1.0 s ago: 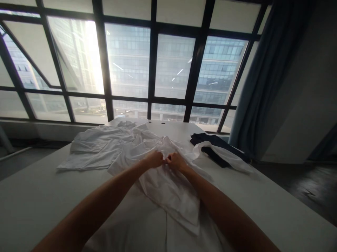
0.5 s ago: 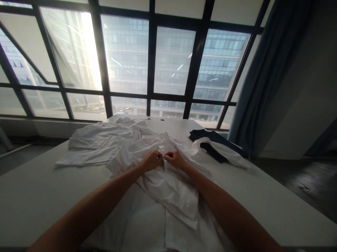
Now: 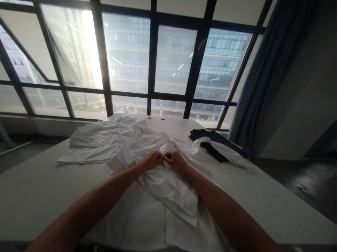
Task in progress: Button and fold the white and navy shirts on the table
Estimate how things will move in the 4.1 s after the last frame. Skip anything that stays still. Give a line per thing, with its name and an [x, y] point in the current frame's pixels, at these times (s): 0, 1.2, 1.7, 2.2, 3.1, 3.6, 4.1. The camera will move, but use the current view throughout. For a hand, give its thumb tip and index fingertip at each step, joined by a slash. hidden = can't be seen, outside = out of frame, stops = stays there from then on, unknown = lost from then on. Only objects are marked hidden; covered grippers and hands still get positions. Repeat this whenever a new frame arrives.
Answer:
white button-up shirt: [160, 185] hidden [138, 116] [122, 129] [95, 138] stops
navy shirt: [216, 141] [216, 141] [216, 141] [216, 141] [218, 139] [160, 141] [168, 179]

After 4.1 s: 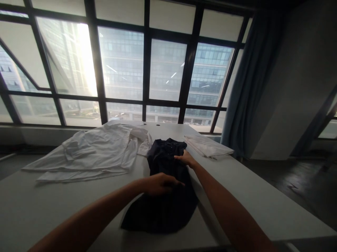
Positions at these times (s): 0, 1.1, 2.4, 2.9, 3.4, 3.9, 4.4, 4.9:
navy shirt: [164, 185] [161, 189] [159, 190] stops
right hand: [174, 155]/[179, 150] [169, 169]/[167, 165] [156, 161]/[158, 164] [156, 163]/[157, 167] [157, 160]/[156, 162] stops

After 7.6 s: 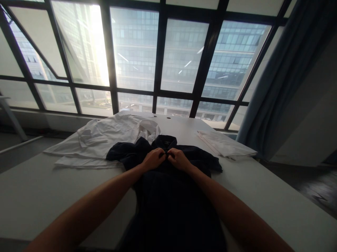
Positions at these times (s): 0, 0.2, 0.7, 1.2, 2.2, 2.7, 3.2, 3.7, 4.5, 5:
left hand: [164, 155]/[165, 156] [164, 155]/[165, 155] [164, 155]/[165, 156] [166, 155]/[167, 155] [164, 155]/[165, 156] [164, 154]/[166, 155] [164, 157]/[165, 159] [163, 156]/[163, 157] [163, 159]/[165, 161] [159, 145]/[158, 146]
right hand: [169, 156]/[166, 156] [169, 156]/[167, 158] [168, 156]/[166, 154] [169, 154]/[168, 154] [169, 158]/[166, 157] [168, 157]/[166, 157] [168, 159]/[165, 159] [167, 159]/[165, 159] [169, 160]/[167, 162] [175, 148]/[176, 148]

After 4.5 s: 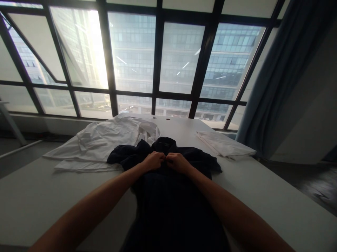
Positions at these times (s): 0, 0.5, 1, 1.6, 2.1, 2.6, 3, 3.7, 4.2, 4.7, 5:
left hand: [162, 161]/[165, 162] [158, 146]/[157, 147] [161, 164]/[160, 164] [161, 156]/[164, 153] [167, 156]/[167, 155] [167, 156]/[167, 156] [168, 157]/[168, 156] [169, 156]/[168, 154] [168, 159]/[167, 159] [167, 158]/[167, 159] [166, 156]/[167, 155]
right hand: [168, 162]/[167, 163] [174, 149]/[176, 149] [173, 164]/[174, 160] [170, 157]/[170, 159] [168, 155]/[172, 158] [171, 155]/[170, 158] stops

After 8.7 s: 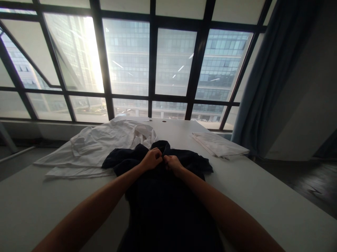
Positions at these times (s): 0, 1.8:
right hand: [164, 158]/[165, 161] [138, 149]/[136, 147]

